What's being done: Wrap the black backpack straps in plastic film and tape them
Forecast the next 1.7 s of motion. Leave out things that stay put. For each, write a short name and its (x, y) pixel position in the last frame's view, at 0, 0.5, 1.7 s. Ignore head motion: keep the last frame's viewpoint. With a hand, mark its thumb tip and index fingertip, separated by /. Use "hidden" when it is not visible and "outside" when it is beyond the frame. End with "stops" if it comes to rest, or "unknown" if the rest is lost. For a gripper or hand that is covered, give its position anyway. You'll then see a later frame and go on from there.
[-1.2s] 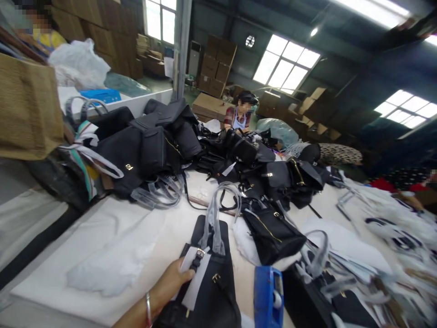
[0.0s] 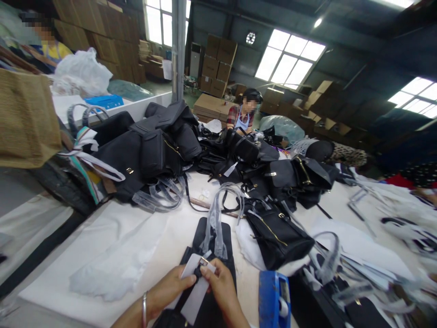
black backpack with gold zipper: (205, 278) (206, 275) (213, 267)
white wrapping sheet: (195, 287) (196, 285) (198, 275)
right hand: (203, 268)/(208, 275) (203, 266)/(209, 272) (216, 279)/(212, 275)

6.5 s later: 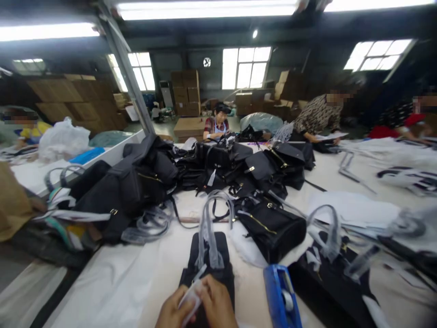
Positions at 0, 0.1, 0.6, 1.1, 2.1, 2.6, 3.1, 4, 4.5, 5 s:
black backpack with gold zipper: (207, 282) (206, 296) (206, 290) (207, 288) (208, 288) (207, 292) (211, 292) (212, 305) (212, 306) (212, 299)
white wrapping sheet: (192, 296) (189, 300) (191, 296) (192, 297) (203, 294) (203, 299) (199, 304) (198, 310) stops
left hand: (197, 297)/(197, 304) (196, 297)/(195, 304) (193, 290)/(196, 299) (199, 294)/(198, 298) (192, 313)/(202, 302) (193, 319)/(206, 301) (204, 307)/(202, 309) (203, 313)/(202, 312) stops
right hand: (199, 289)/(197, 292) (199, 290)/(197, 290) (199, 288)/(199, 297) (202, 292)/(200, 294) (208, 291)/(205, 291) (208, 291)/(207, 293) (231, 316)/(226, 297) outside outside outside

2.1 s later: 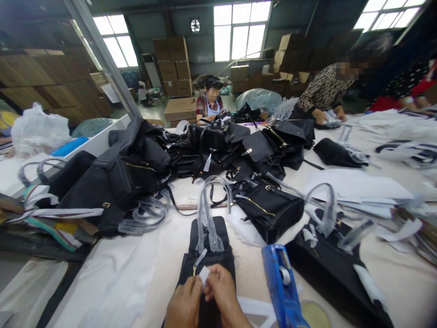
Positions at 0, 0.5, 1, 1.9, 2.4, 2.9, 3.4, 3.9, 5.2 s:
black backpack with gold zipper: (208, 272) (207, 276) (211, 275) (212, 288) (213, 289) (212, 282) (209, 291) (201, 292) (200, 275)
white wrapping sheet: (203, 278) (204, 282) (200, 287) (198, 294) (198, 297) (200, 292) (197, 297) (193, 296) (185, 281)
left hand: (193, 296)/(203, 284) (194, 301)/(206, 284) (204, 291)/(203, 291) (204, 297)/(203, 294) (205, 300)/(203, 297) (206, 296)/(204, 294) (203, 294)/(202, 297) (201, 291)/(201, 295) (191, 273)/(197, 271)
right hand: (208, 275)/(205, 275) (208, 276)/(207, 277) (231, 298)/(226, 280) (310, 322)/outside outside outside outside (213, 295)/(206, 302) (188, 265)/(186, 264)

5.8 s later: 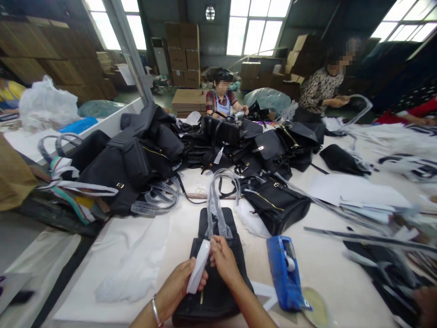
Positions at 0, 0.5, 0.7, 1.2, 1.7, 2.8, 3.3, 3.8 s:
black backpack with gold zipper: (214, 269) (216, 270) (222, 267) (221, 264) (224, 268) hidden (224, 271) (218, 265)
white wrapping sheet: (199, 266) (195, 268) (201, 267) (208, 268) (213, 273) hidden (213, 268) (203, 263)
left hand: (198, 260)/(206, 267) (198, 263)/(208, 264) (202, 267)/(208, 264) (208, 269)/(206, 271) (208, 271)/(207, 274) unknown
right hand: (213, 245)/(211, 243) (200, 272)/(202, 258) (199, 276)/(204, 255) (241, 302)/(240, 276) (311, 297)/(310, 307) (312, 315)/(316, 326) (283, 311)/(277, 308) (212, 265)/(205, 266)

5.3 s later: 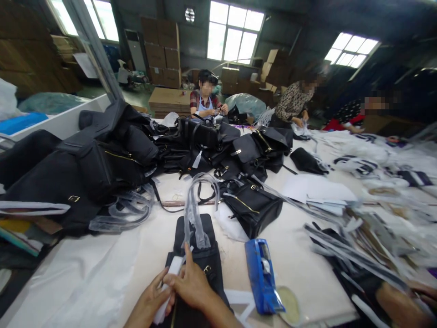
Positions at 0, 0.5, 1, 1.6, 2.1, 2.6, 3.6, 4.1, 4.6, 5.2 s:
black backpack with gold zipper: (195, 273) (196, 273) (197, 272) (197, 272) (197, 272) (199, 284) (199, 294) (199, 295) (199, 286) (199, 281)
white wrapping sheet: hidden (226, 219) (225, 221) (228, 223) (209, 271) (187, 288) (206, 273) (222, 281) (223, 291) (227, 286)

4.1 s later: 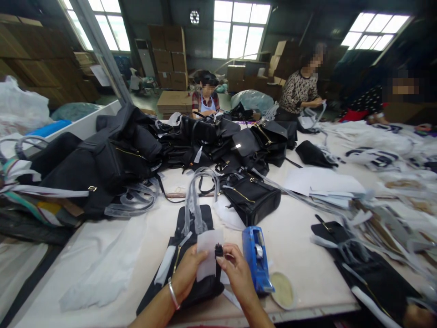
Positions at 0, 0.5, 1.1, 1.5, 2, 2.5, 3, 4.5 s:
black backpack with gold zipper: (188, 262) (188, 255) (188, 252) (190, 251) (191, 254) (197, 247) (199, 250) (191, 249)
white wrapping sheet: (208, 252) (208, 260) (211, 256) (213, 256) (219, 258) (224, 257) (226, 252) (225, 251)
left hand: (211, 250)/(215, 241) (217, 257)/(222, 247) (215, 250)/(219, 241) (215, 247)/(221, 243) (220, 251)/(224, 244) (227, 252)/(230, 243) (233, 253)/(234, 244) (228, 245)/(230, 237)
right hand: (220, 259)/(220, 255) (221, 255)/(220, 254) (219, 249)/(217, 241) (224, 241)/(224, 243) (230, 242)/(229, 242) (233, 241)/(233, 241) (232, 240)/(232, 236) (231, 241)/(225, 238)

